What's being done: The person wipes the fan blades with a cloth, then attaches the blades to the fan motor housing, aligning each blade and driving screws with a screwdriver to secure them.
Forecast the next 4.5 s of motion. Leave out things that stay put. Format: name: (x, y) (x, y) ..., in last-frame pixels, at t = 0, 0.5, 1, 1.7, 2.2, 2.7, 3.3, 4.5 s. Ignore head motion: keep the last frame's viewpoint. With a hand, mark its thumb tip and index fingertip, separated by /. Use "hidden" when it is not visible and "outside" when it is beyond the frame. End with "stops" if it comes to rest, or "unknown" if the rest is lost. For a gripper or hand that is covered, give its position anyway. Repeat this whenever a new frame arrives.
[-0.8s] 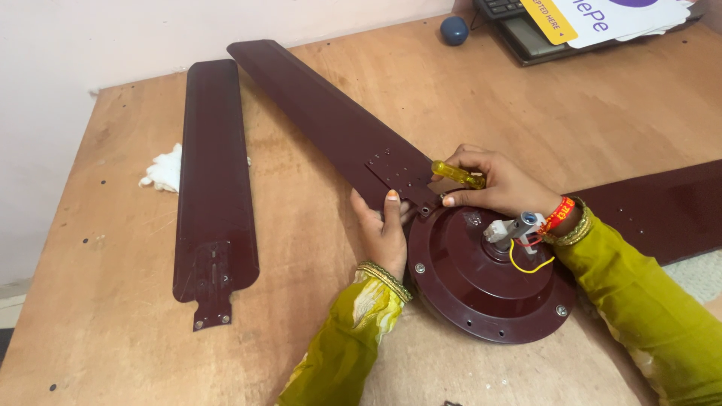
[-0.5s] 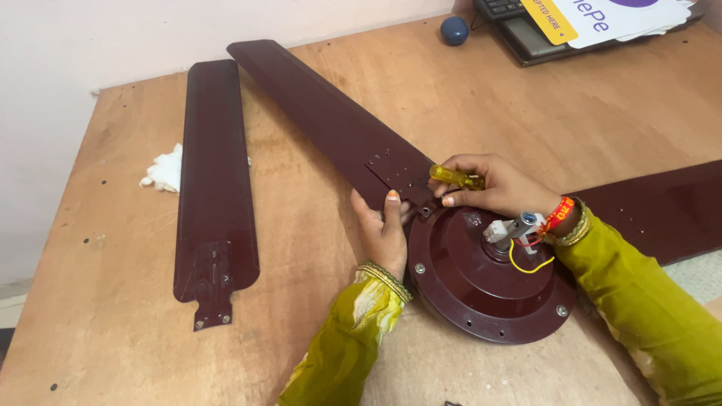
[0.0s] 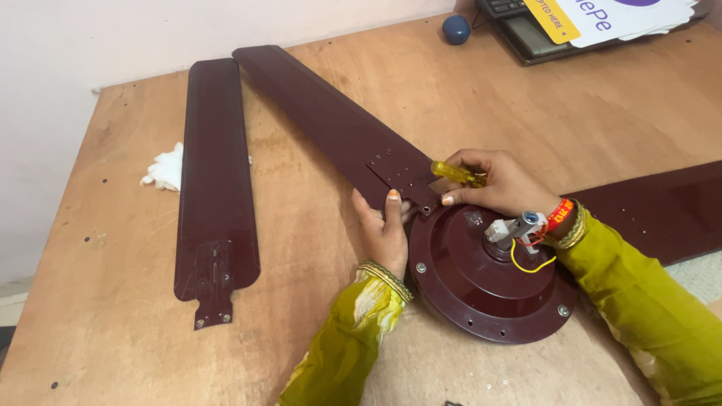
yellow-handled screwdriver: (460, 175) (460, 174) (459, 177) (460, 176) (460, 172) (459, 177) (461, 175) outside
right hand: (449, 197)/(438, 174) (451, 198)/(437, 173) (448, 198)/(430, 165) (447, 199)/(433, 170) (448, 198)/(436, 167) (450, 195)/(433, 173) (446, 193)/(437, 177) outside/(467, 394)

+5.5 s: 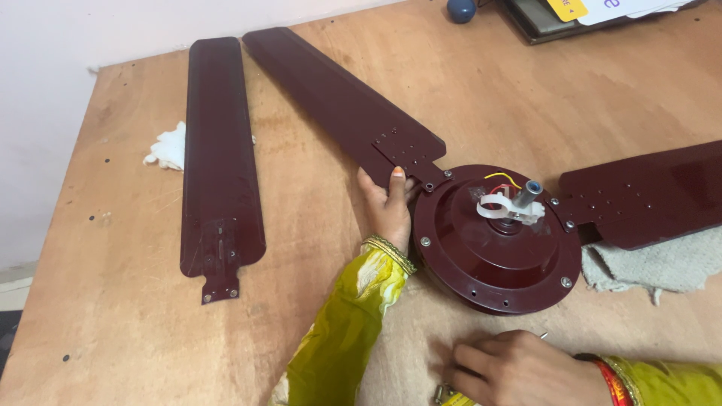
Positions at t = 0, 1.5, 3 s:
yellow-handled screwdriver: (460, 399) (486, 166) (446, 167)
right hand: (478, 401)/(455, 369) (486, 186)/(475, 169) (441, 189)/(430, 184)

